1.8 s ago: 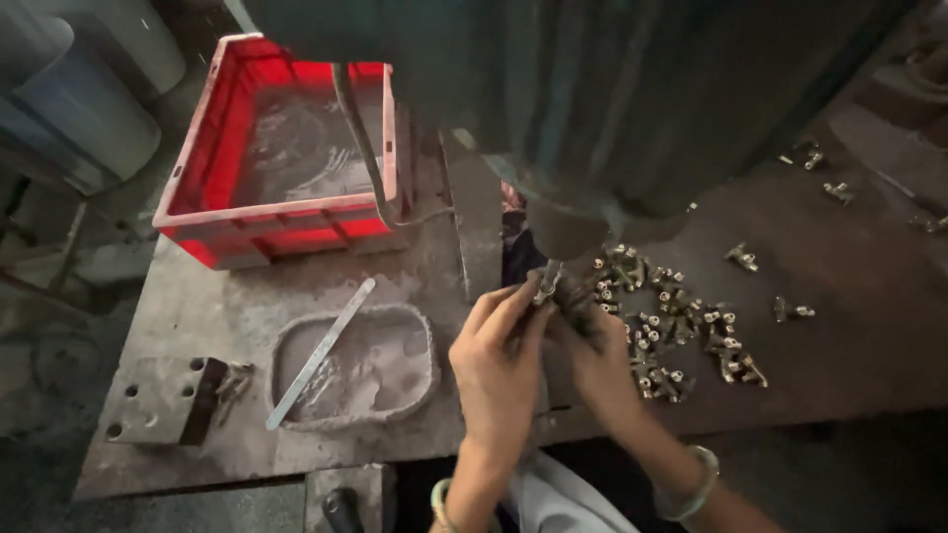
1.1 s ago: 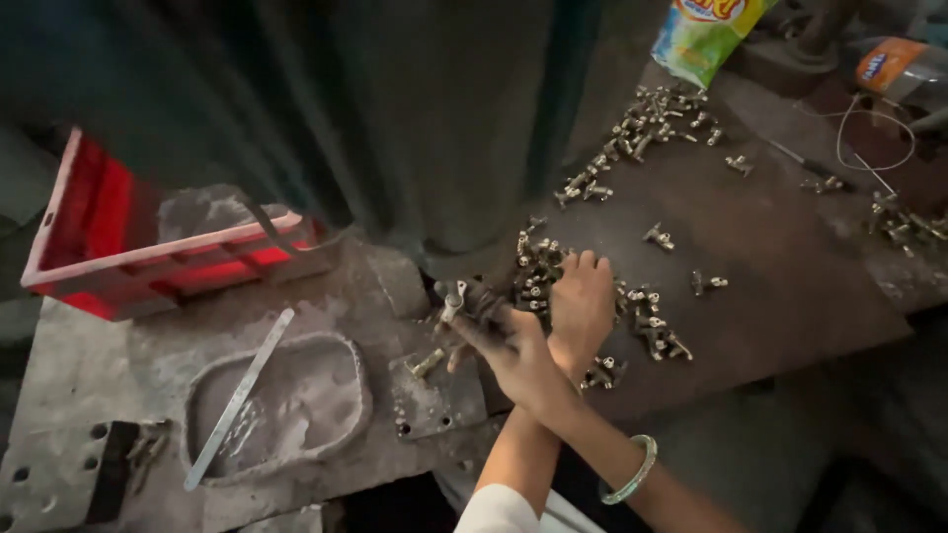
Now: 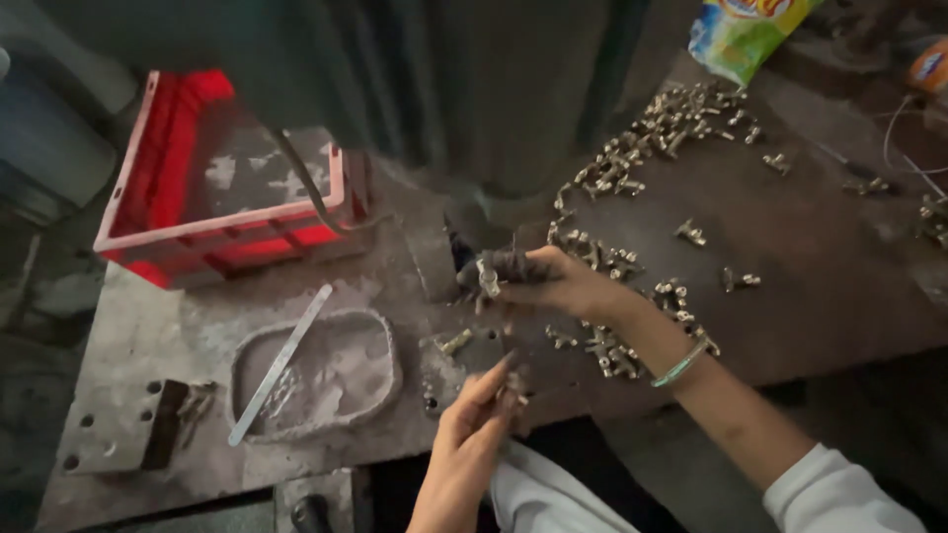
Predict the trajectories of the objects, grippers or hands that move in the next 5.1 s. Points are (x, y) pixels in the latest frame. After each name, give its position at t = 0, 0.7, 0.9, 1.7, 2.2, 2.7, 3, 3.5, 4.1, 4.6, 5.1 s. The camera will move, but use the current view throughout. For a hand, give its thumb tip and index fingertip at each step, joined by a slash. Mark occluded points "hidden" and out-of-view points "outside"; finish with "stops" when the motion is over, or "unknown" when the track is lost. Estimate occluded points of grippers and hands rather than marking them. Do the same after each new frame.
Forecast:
brass T-shaped valve fitting: (487, 280) (481, 281) (486, 282) (478, 287) (484, 287) (483, 288) (482, 287) (484, 288) (486, 292) (492, 353) (453, 343)
brass T-shaped valve fitting: (455, 343) (455, 343) (455, 343) (455, 343) (455, 343) (455, 343) (450, 360) (441, 388) (444, 329) (448, 366) hidden
brass T-shaped valve fitting: (514, 389) (475, 386) (465, 385) (465, 385) (465, 385) (465, 385) (465, 385) (465, 385) (465, 385) (465, 385) (473, 339)
small metal applicator pin: hidden (526, 356) (494, 357) (359, 358) (444, 407) (427, 414) hidden hidden hidden hidden hidden
left hand: (517, 405)/(518, 370) (502, 372)/(501, 357) (537, 374)/(533, 352) (363, 354)/(359, 340) (446, 431)/(437, 414) (443, 413)/(434, 401) (440, 372)/(437, 337) (424, 404)/(420, 381) (411, 361)/(378, 320) (448, 377)/(444, 344) (363, 364)/(355, 328)
right hand: (502, 296)/(485, 288) (493, 301)/(473, 287) (493, 299)/(482, 275) (485, 302)/(472, 288) (488, 305)/(478, 297) (487, 301)/(473, 284) (488, 306)/(476, 290) (487, 308)/(475, 293) (494, 311)/(479, 292) (518, 375)/(515, 355) (519, 380)/(505, 372)

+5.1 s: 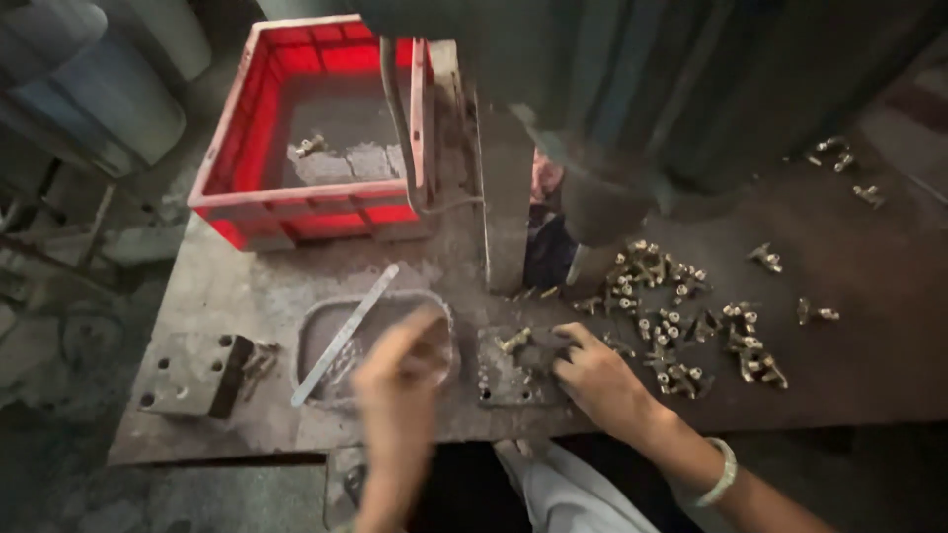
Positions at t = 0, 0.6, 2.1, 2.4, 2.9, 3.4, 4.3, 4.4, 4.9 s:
brass T-shaped valve fitting: (549, 334) (573, 278) (577, 272) (566, 276) (570, 270) (559, 277) (568, 287) stops
brass T-shaped valve fitting: hidden hidden (552, 366) (542, 367) (526, 367) stops
small metal applicator pin: hidden hidden (615, 342) (615, 342) (511, 340) (423, 338) (514, 404) (501, 403) hidden
left hand: (441, 349)/(437, 312) (539, 324)/(533, 300) (548, 417)/(568, 369) (574, 368)/(582, 344) (547, 397)/(548, 376) (425, 341)/(424, 334) (520, 408)/(509, 395) (514, 406)/(503, 394) (505, 361)/(509, 331)
right hand: (578, 385)/(565, 376) (581, 298)/(571, 278) (580, 296)/(557, 277) (576, 296)/(556, 284) (573, 292)/(565, 279) (566, 297)/(552, 283) (574, 300)/(560, 285) stops

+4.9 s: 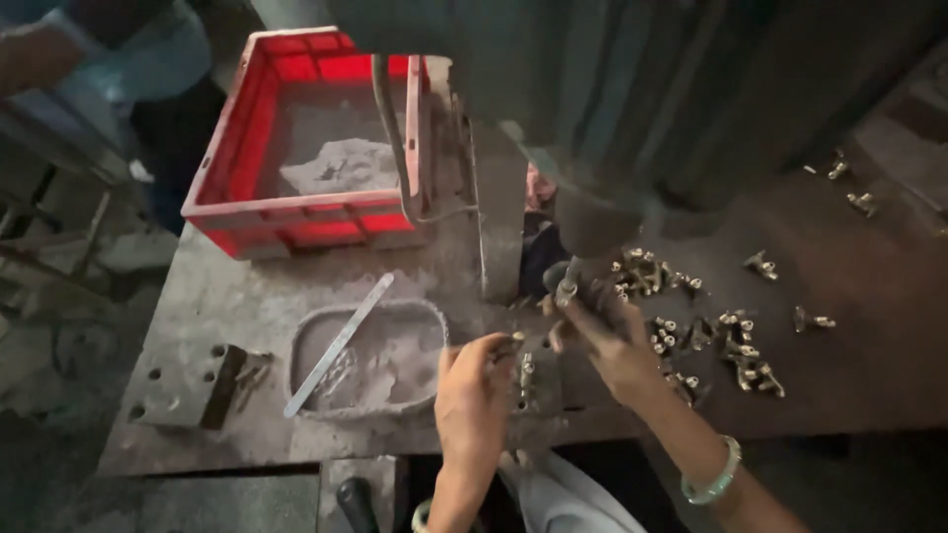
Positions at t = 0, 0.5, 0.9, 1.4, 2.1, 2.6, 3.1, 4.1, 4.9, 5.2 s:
brass T-shaped valve fitting: (508, 345) (500, 393) hidden hidden hidden hidden hidden hidden hidden hidden
brass T-shaped valve fitting: (566, 289) (564, 289) (552, 312) (501, 340) stops
brass T-shaped valve fitting: (526, 375) (526, 375) (526, 375) (526, 375) (568, 283) (555, 286) (555, 291) (562, 285) (564, 290) (568, 292)
brass T-shaped valve fitting: hidden hidden hidden hidden hidden hidden (629, 403) (540, 358) stops
small metal applicator pin: hidden hidden hidden hidden hidden hidden hidden hidden (425, 344) (445, 352)
left hand: (502, 366)/(506, 336) (497, 401)/(480, 376) (538, 362)/(550, 322) (493, 470)/(505, 451) (567, 304)/(543, 278) (655, 338)/(657, 295) (638, 411)/(641, 401) (610, 389)/(609, 369) (431, 347)/(425, 339) (437, 365)/(438, 355)
right hand: (573, 301)/(560, 287) (572, 303)/(560, 297) (575, 342)/(564, 329) (604, 459)/(563, 432) (575, 322)/(566, 303) (555, 316)/(546, 304) (570, 302)/(561, 287) (565, 309)/(548, 290) stops

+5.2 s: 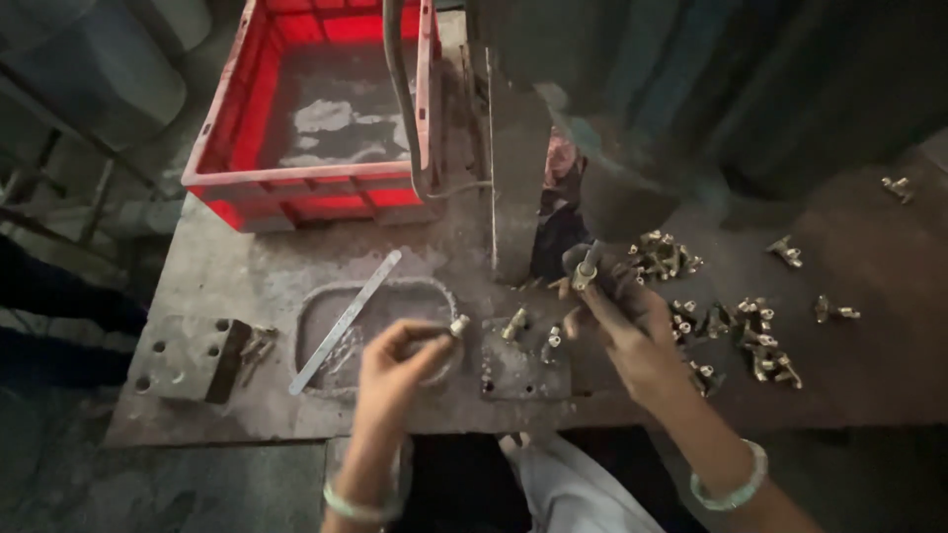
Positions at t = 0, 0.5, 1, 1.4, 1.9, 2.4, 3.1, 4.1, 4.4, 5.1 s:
brass T-shaped valve fitting: (514, 324) (514, 324) (517, 319) (510, 371) hidden hidden hidden hidden hidden hidden
brass T-shaped valve fitting: (585, 272) (578, 277) (578, 275) (581, 274) (563, 298) (522, 318) stops
brass T-shaped valve fitting: (551, 343) (551, 343) (551, 343) (551, 343) (551, 343) (551, 343) (597, 266) (587, 260) stops
brass T-shaped valve fitting: hidden hidden hidden hidden hidden hidden hidden (636, 400) (606, 360) (541, 339)
small metal applicator pin: (453, 329) (521, 380) hidden hidden hidden hidden hidden hidden hidden hidden
left hand: (445, 341)/(446, 332) (536, 379)/(525, 367) (514, 344)/(509, 317) (507, 371)/(494, 345) (544, 333)/(567, 298) (482, 406)/(487, 389) (588, 293)/(573, 254) (624, 391)/(632, 385) (597, 393)/(598, 354) (643, 387)/(649, 365)
right hand: (587, 288)/(571, 271) (585, 284)/(573, 268) (587, 287)/(576, 276) (587, 290)/(574, 274) (587, 327)/(576, 313) (613, 443)/(595, 414) (599, 298)/(589, 282) (560, 276)/(576, 269) (547, 293)/(551, 274) (550, 235)/(563, 251)

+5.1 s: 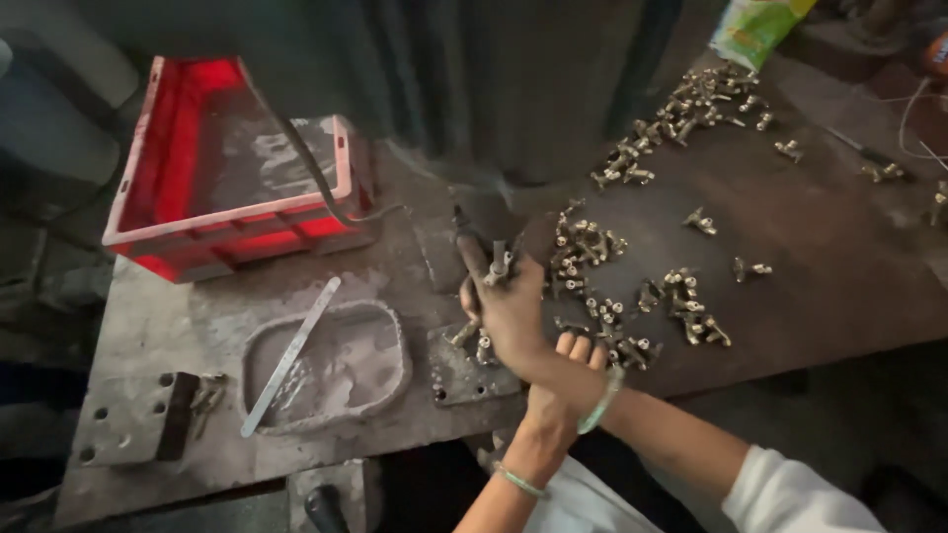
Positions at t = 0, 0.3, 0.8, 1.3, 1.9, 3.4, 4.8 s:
brass T-shaped valve fitting: (464, 335) (464, 335) (464, 335) (464, 335) (468, 329) (519, 440) hidden
brass T-shaped valve fitting: (499, 266) (506, 261) (492, 284) (489, 284) (494, 272) (452, 337) (452, 337)
small metal applicator pin: hidden hidden (382, 354) (452, 390) hidden hidden hidden
left hand: (589, 384)/(591, 361) (475, 389)/(476, 367) (376, 361)/(375, 352) (448, 404)/(443, 393) (444, 357)/(446, 328) (491, 449)/(488, 424) (486, 414)/(473, 390)
right hand: (462, 254)/(478, 267) (474, 251)/(490, 277) (458, 268)/(461, 281) (455, 271)/(454, 278) (463, 260)/(481, 282) (544, 435)/(531, 395) (541, 419)/(539, 404)

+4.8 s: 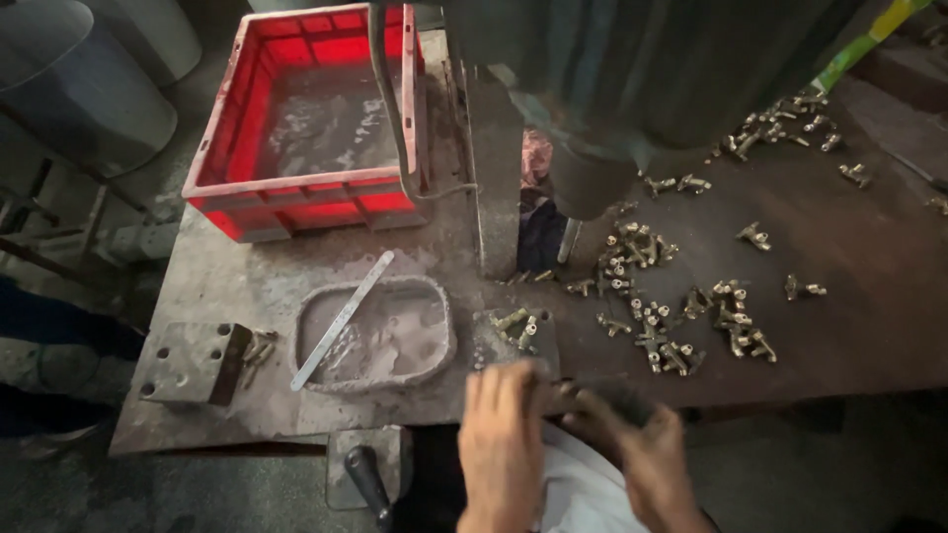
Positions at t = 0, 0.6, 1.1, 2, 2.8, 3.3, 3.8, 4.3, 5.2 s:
brass T-shaped valve fitting: (526, 335) (526, 335) (563, 255) (564, 261) (556, 257) (575, 250) (558, 254) (573, 252) (564, 259)
brass T-shaped valve fitting: hidden hidden hidden hidden (650, 351) (557, 336) (526, 348) stops
left hand: (542, 389)/(532, 365) (507, 347)/(504, 305) (562, 284)/(550, 254) (696, 326)/(693, 301) (640, 350)/(651, 337) (558, 379)/(573, 342) (582, 346)/(581, 321) (603, 361)/(599, 338) (423, 333)/(426, 318)
right hand: (590, 404)/(587, 390) (569, 347)/(548, 326) (569, 296)/(561, 274) (562, 280)/(555, 279) (579, 282)/(587, 260) (583, 275)/(562, 259) (565, 281)/(551, 270) (577, 275)/(566, 266) (568, 271)/(554, 263)

